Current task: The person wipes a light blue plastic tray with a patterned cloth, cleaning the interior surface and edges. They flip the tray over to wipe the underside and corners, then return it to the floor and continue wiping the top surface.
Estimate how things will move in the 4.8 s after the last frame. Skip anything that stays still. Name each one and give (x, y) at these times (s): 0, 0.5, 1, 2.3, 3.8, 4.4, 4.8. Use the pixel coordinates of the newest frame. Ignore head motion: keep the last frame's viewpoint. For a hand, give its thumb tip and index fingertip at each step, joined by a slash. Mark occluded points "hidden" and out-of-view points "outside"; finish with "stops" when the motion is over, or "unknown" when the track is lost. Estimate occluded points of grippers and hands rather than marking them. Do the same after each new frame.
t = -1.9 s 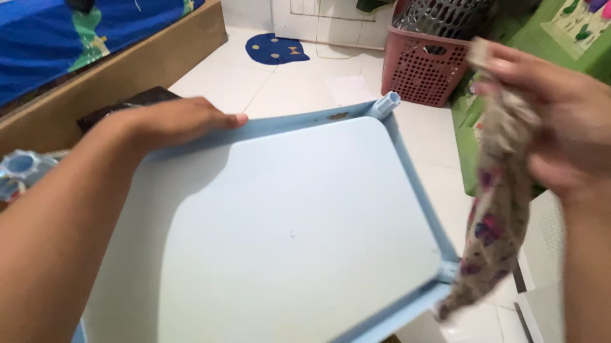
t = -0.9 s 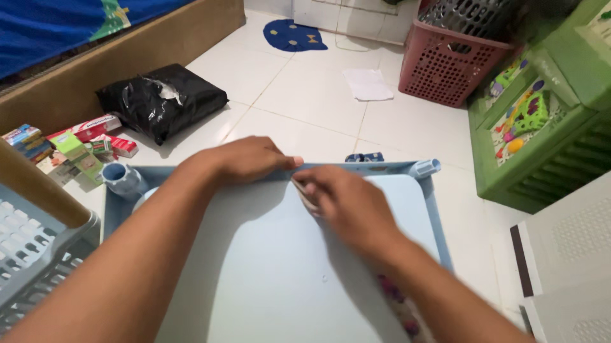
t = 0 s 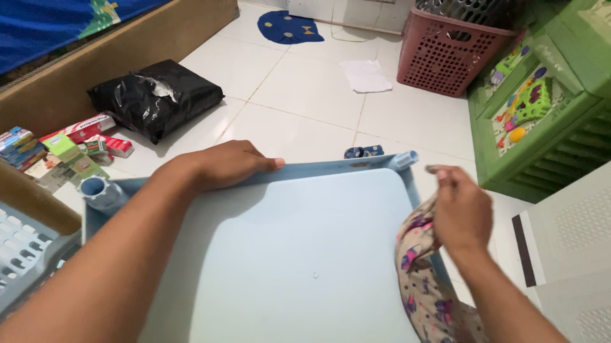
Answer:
light blue plastic tray: (272, 267) (269, 270) (262, 269) (275, 279) (263, 276) (269, 279) (279, 272)
beige butterfly-patterned cloth: (425, 281) (433, 295) (434, 314) outside (444, 323) (480, 293) (583, 263)
left hand: (281, 164)/(260, 175) (279, 169)/(261, 183) (315, 163)/(301, 167) (368, 208)/(353, 185) (351, 199)/(333, 179) (354, 202)/(334, 178) (360, 190)/(337, 164)
right hand: (441, 172)/(431, 170) (420, 209)/(410, 203) (424, 230)/(417, 226) (459, 319)/(444, 302) (479, 257)/(464, 261) (533, 205)/(526, 203) (601, 155)/(582, 157)

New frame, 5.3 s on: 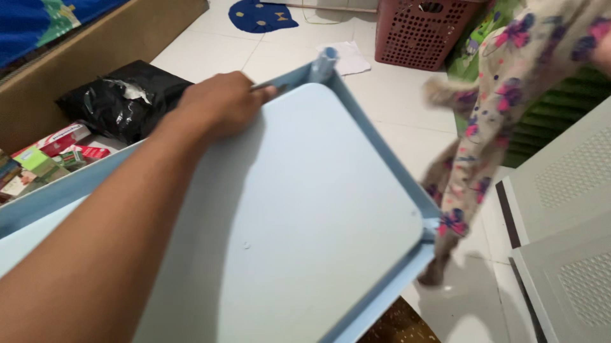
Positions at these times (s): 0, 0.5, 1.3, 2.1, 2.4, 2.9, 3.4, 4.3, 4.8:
light blue plastic tray: (243, 238) (140, 302) (156, 303) (160, 303) (162, 302) (165, 293) (191, 261) (187, 214) (188, 218)
beige butterfly-patterned cloth: (492, 119) (278, 178) (307, 222) (309, 218) (254, 152) (307, 228) (356, 188) (329, 151) (460, 115)
left hand: (272, 91)/(246, 109) (150, 150)/(138, 173) (182, 165)/(176, 183) (181, 168)/(177, 184) (182, 167)/(181, 185) (172, 172)/(163, 196) (189, 127)/(181, 150) (133, 64)/(110, 87) (118, 91)/(92, 116)
right hand: (578, 8)/(568, 9) (264, 119)/(253, 93) (258, 171)/(260, 150) (282, 161)/(265, 163) (222, 162)/(242, 160) (285, 250)/(309, 246) (368, 171)/(357, 176) (321, 155)/(321, 155) (537, 14)/(502, 5)

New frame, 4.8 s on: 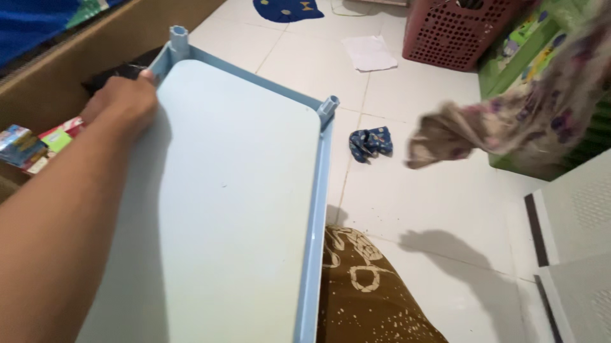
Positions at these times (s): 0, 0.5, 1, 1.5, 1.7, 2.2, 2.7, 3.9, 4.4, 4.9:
light blue plastic tray: (210, 205) (213, 205) (215, 216) (218, 262) (220, 265) (221, 264) (220, 263) (217, 269) (214, 277) (230, 258)
beige butterfly-patterned cloth: (520, 114) (351, 206) (316, 173) (326, 251) (327, 261) (321, 228) (308, 240) (328, 259) (322, 165) (362, 219)
left hand: (147, 67)/(118, 93) (122, 61)/(113, 92) (135, 84)/(125, 110) (167, 150)/(153, 168) (183, 192)/(155, 187) (258, 255)/(239, 222) (257, 255)/(235, 223) (265, 273)/(244, 229) (256, 273)/(237, 231) (166, 218)/(133, 207)
right hand: outside (337, 121)/(345, 104) (329, 206)/(324, 192) (320, 308)/(308, 280) (321, 315)/(311, 286) (335, 238)/(327, 245) (339, 268)/(315, 259) (345, 290)/(325, 284) (338, 171)/(324, 161) (371, 189)/(350, 183)

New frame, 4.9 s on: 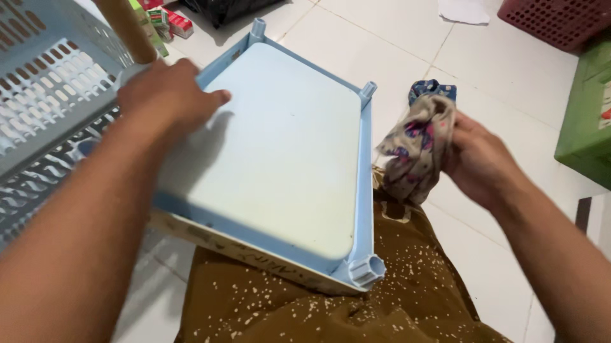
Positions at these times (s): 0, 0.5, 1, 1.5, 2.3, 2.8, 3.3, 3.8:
light blue plastic tray: (272, 157) (277, 137) (291, 142) (287, 155) (281, 164) (292, 165) (301, 146) (317, 126)
beige butterfly-patterned cloth: (420, 148) (499, 95) (242, 160) (275, 187) (358, 151) (402, 194) (529, 178) (457, 229)
left hand: (225, 96)/(194, 80) (218, 109)/(181, 119) (232, 105)/(190, 108) (236, 118)/(193, 119) (241, 118)/(202, 121) (237, 118)/(202, 124) (227, 79)/(209, 92) (257, 68)/(239, 80)
right hand: (438, 123)/(414, 114) (543, 49)/(528, 17) (242, 186)/(229, 155) (256, 244)/(246, 163) (345, 153)/(340, 99) (406, 163)/(402, 151) (563, 135)/(553, 132) (440, 181)/(448, 175)

